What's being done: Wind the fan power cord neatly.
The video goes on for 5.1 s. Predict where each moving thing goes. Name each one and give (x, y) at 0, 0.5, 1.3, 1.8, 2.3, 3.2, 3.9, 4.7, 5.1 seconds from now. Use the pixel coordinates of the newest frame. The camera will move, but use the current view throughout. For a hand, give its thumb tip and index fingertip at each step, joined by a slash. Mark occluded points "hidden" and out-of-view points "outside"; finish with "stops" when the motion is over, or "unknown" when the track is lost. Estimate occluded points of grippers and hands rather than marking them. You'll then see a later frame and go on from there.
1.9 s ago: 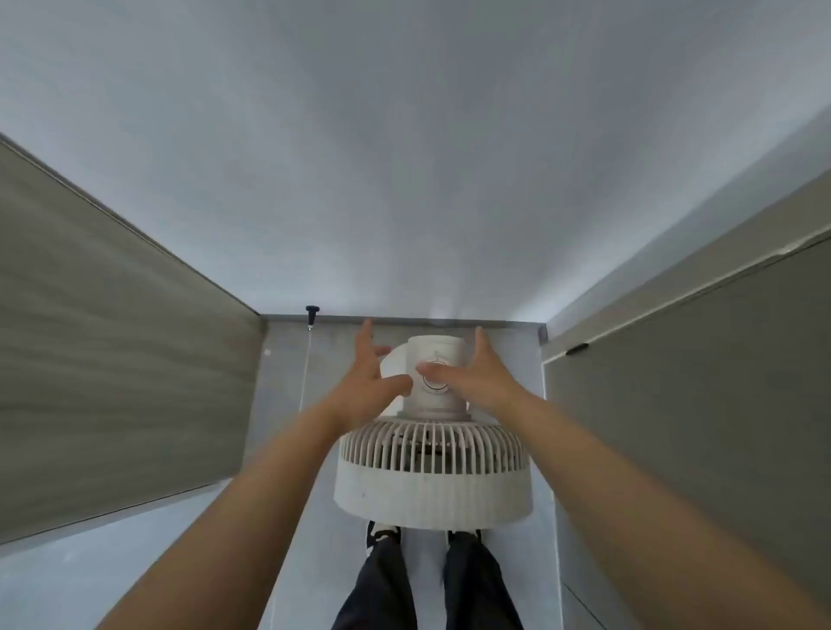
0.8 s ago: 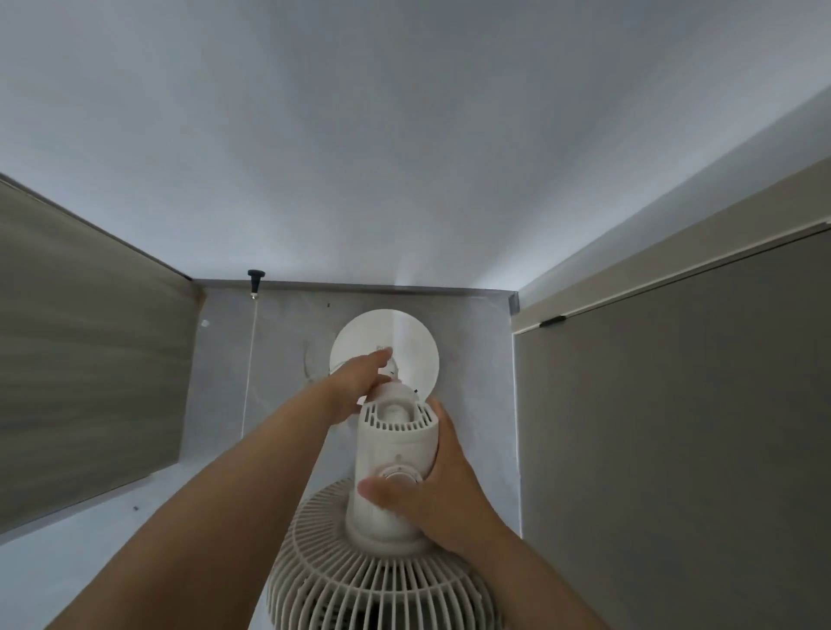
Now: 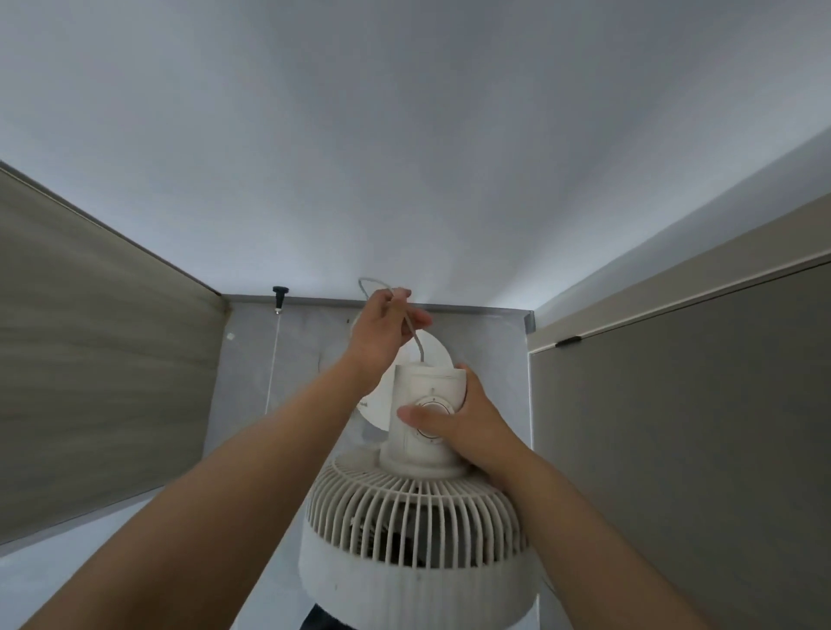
white pedestal fan: (421, 483) (416, 465) outside stops
white power cord: (396, 299) (395, 238) (469, 257) (433, 428) (576, 440) (529, 541) (473, 455) (377, 496) (429, 522)
left hand: (400, 290)/(410, 298) (393, 245)/(431, 264) (469, 369)/(486, 343) (454, 293)/(493, 325) (553, 590)/outside (483, 404)/(539, 453) (443, 512)/(413, 626) (202, 317)/(218, 385) (404, 378)/(431, 291)
right hand: (397, 414)/(432, 370) (407, 375)/(436, 361) (496, 244)/(449, 268) (458, 529)/(418, 560) (529, 289)/(498, 286) outside (509, 256)/(478, 262) (794, 317)/(685, 522) (536, 559)/outside

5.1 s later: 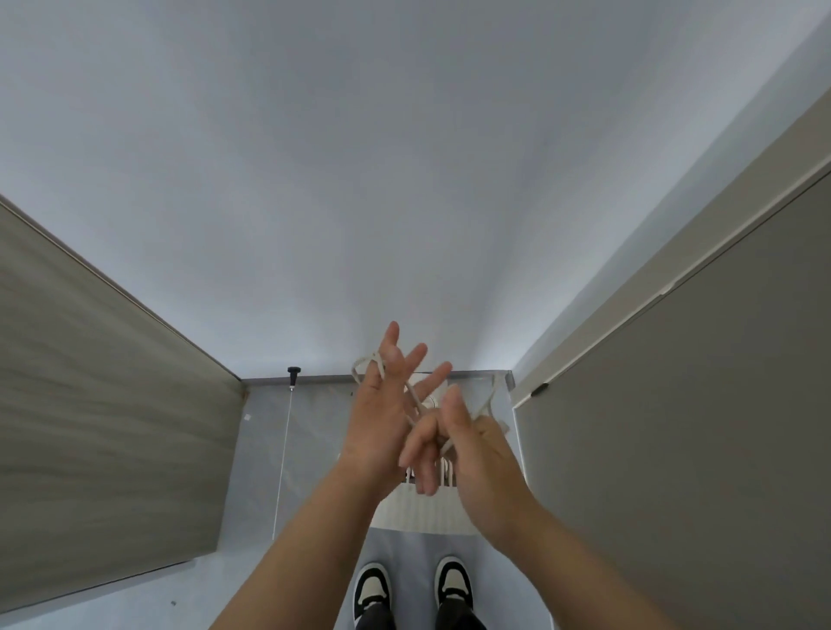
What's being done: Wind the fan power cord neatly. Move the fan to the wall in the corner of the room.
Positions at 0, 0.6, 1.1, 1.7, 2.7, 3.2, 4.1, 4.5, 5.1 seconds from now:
white pedestal fan: (418, 494) (418, 494) (418, 494) (418, 494) (418, 494) (418, 494) (421, 435) (428, 447) (395, 525)
white power cord: (413, 403) (444, 420) (400, 445) (409, 461) (405, 456) (395, 451) (400, 446) (398, 459) (365, 543)
left hand: (398, 347)/(409, 322) (434, 411)/(466, 446) (361, 396)/(348, 457) (376, 377)/(413, 379) (370, 397)/(410, 420) (366, 392)/(397, 407) (431, 379)/(401, 392) (425, 394)/(413, 412) (359, 442)/(381, 467)
right hand: (445, 388)/(396, 462) (472, 271)/(446, 279) (526, 346)/(499, 346) (447, 419)/(410, 435) (455, 423)/(456, 426) (416, 480)/(415, 476) (447, 368)/(426, 388) (442, 383)/(419, 405) (353, 415)/(363, 432)

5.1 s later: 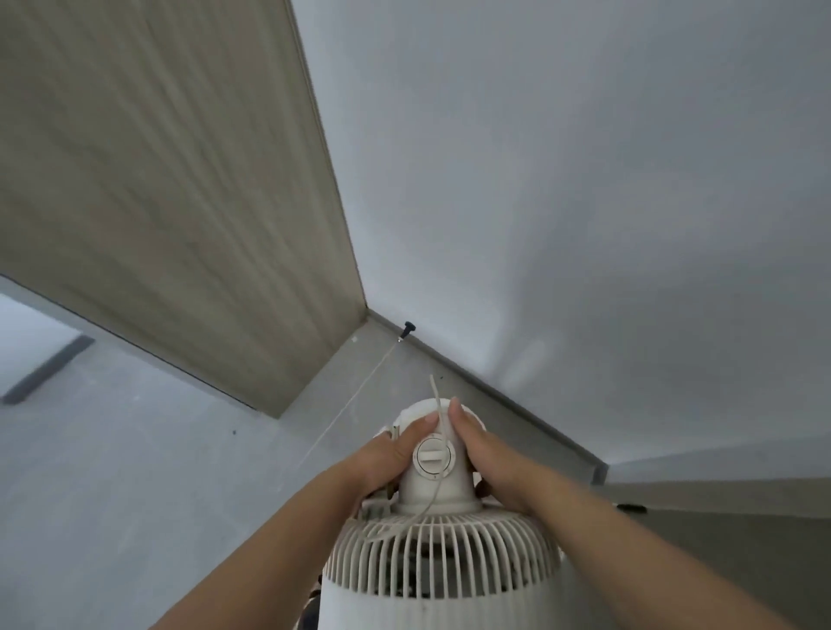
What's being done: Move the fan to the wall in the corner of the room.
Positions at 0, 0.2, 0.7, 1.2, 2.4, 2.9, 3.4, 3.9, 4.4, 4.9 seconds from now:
white pedestal fan: (438, 517) (366, 521) (28, 589) outside outside outside outside outside outside outside
white power cord: (390, 507) (306, 526) outside outside outside outside outside outside outside outside
left hand: (437, 418)/(441, 454) (349, 416)/(349, 463) outside outside outside outside outside outside outside outside
right hand: (447, 392)/(441, 412) (352, 390)/(364, 411) (12, 456)/(42, 499) outside outside outside outside outside outside outside

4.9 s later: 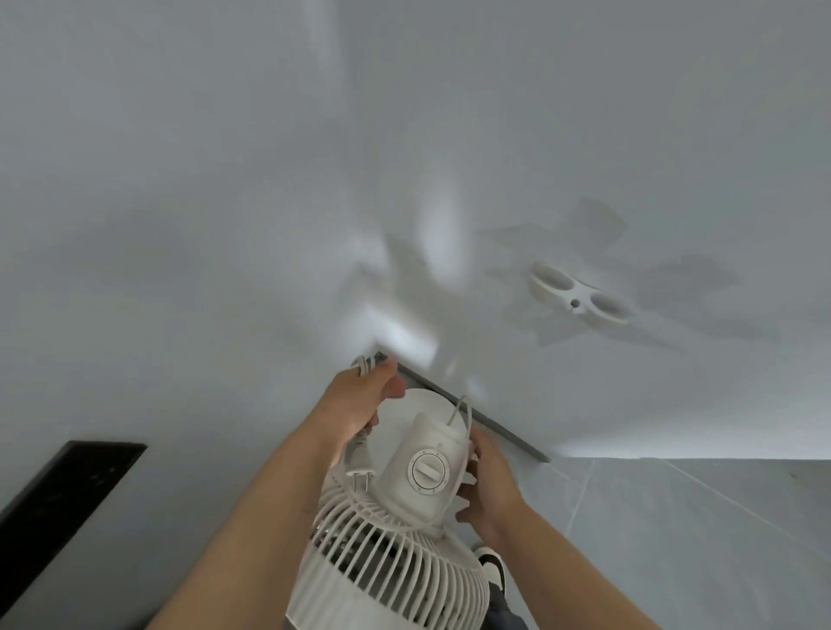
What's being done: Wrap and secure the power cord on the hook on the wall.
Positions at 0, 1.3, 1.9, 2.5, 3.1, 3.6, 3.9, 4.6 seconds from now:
white pedestal fan: (403, 520) (478, 457) stops
white power cord: (360, 448) (492, 374) (471, 307) (500, 299) (528, 380) (517, 388) (510, 394) (509, 358)
left hand: (392, 358)/(405, 385) (514, 369)/(521, 374) (508, 308)/(501, 304) (538, 302)/(533, 297) (519, 354)/(532, 363) (585, 431)/(575, 477) (531, 320)/(547, 321) (531, 336)/(534, 360)
right hand: (466, 425)/(454, 446) (549, 323)/(534, 336) (546, 293)/(538, 310) (579, 300)/(581, 306) (637, 323)/(629, 330) (590, 331)/(568, 358) (558, 331)/(528, 375) (480, 380)/(471, 404)

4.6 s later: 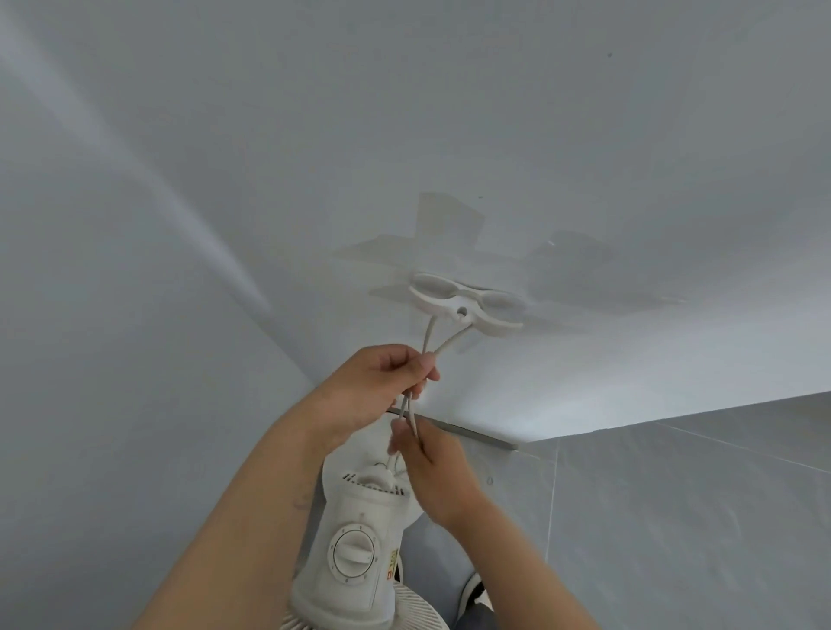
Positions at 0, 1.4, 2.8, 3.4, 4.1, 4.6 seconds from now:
white power cord: (418, 383) (428, 391) (465, 361) (432, 399) (384, 379) (416, 374)
left hand: (433, 354)/(442, 382) (416, 260)/(410, 305) (428, 334)/(435, 334) (423, 340)/(438, 352) (369, 285)/(364, 278) (419, 273)/(417, 267)
right hand: (396, 415)/(394, 445) (532, 312)/(519, 333) (470, 356)/(444, 377) (453, 450)/(447, 477) (429, 425)/(428, 444) (459, 406)/(450, 427)

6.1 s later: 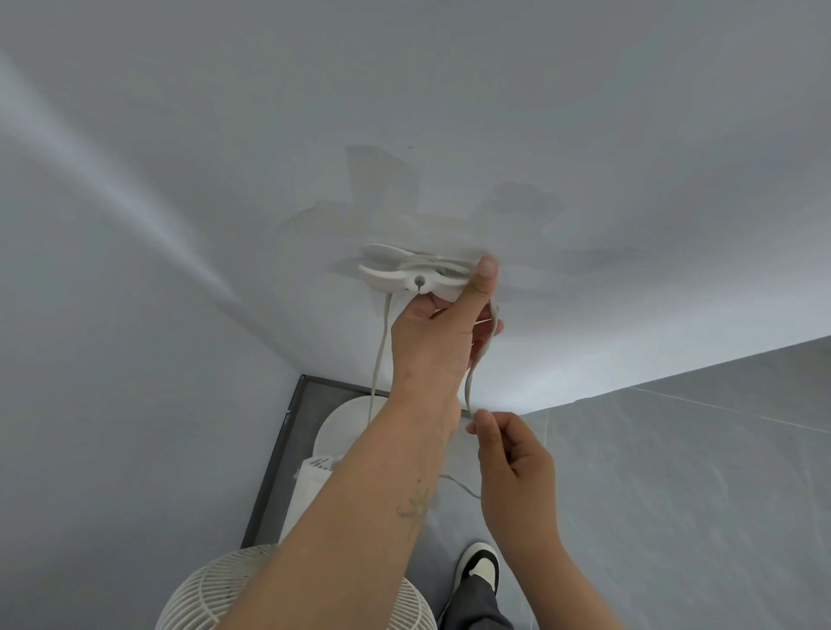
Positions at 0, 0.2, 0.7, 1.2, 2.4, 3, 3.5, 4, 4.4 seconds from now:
white power cord: (470, 370) (479, 351) (428, 272) (423, 271) (361, 343) (452, 344) (513, 288) (502, 313) (487, 328)
left hand: (502, 259)/(491, 296) (501, 263)/(488, 302) (484, 287)/(468, 321) (454, 311)/(456, 337) (342, 234)/(353, 252) (425, 242)/(432, 278) (476, 279)/(462, 331) (477, 276)/(476, 283) (475, 281)/(473, 294)
right hand: (486, 414)/(468, 438) (477, 415)/(461, 441) (435, 429)/(434, 467) (403, 440)/(398, 460) (390, 409)/(375, 435) (467, 404)/(452, 423) (595, 330)/(571, 344) (529, 349)/(509, 362) (502, 363)/(483, 378)

